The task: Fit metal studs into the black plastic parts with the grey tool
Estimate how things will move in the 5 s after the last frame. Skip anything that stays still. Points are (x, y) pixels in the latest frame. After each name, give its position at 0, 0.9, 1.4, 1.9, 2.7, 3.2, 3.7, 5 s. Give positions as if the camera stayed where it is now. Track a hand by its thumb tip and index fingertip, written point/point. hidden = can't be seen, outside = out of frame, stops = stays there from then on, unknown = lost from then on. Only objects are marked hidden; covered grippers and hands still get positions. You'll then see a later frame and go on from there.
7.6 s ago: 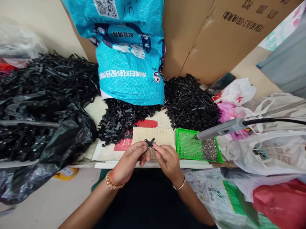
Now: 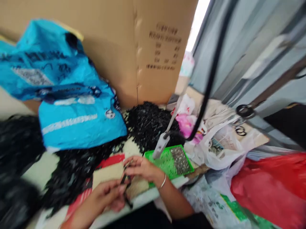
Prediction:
black cross-shaped plastic part: (126, 183) (124, 188) (119, 182) (109, 186) (108, 185) (108, 184) (107, 186) (100, 178)
right hand: (126, 176)/(124, 167) (122, 177)/(122, 168) (120, 184)/(119, 168) (109, 184)/(111, 170) (108, 181)/(111, 168) (107, 180)/(109, 167) (105, 180)/(108, 167) (102, 174)/(109, 168)

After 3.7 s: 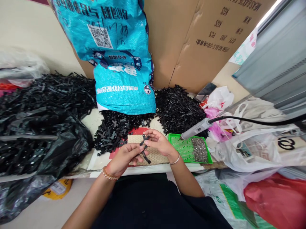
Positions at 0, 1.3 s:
black cross-shaped plastic part: (144, 147) (139, 140)
left hand: (146, 146)/(146, 152) (139, 139)/(137, 139)

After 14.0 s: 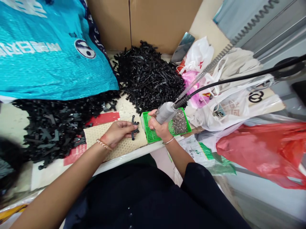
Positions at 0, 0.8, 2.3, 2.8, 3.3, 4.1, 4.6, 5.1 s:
grey electric screwdriver: (164, 113) (163, 99) (156, 101) (149, 100) (170, 113) (167, 113) stops
right hand: (150, 119)/(150, 116) (150, 96)/(148, 96) (140, 103)/(140, 102) (135, 106)/(134, 102) (157, 115)/(157, 112) (152, 117)/(153, 113) stops

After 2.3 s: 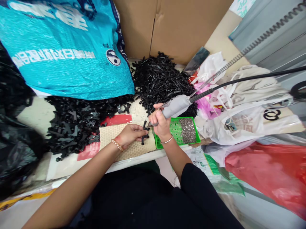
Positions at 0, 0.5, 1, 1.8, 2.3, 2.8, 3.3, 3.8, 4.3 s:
grey electric screwdriver: (172, 109) (165, 108) (183, 121) (179, 121) (180, 121) (179, 122) (191, 121) (175, 114) (174, 115)
right hand: (157, 110)/(155, 108) (152, 112)/(150, 108) (171, 123)/(169, 119) (165, 123)/(165, 119) (166, 123)/(166, 119) (165, 124)/(165, 120) (179, 119)/(175, 114) (160, 115)/(158, 112) (160, 116)/(159, 113)

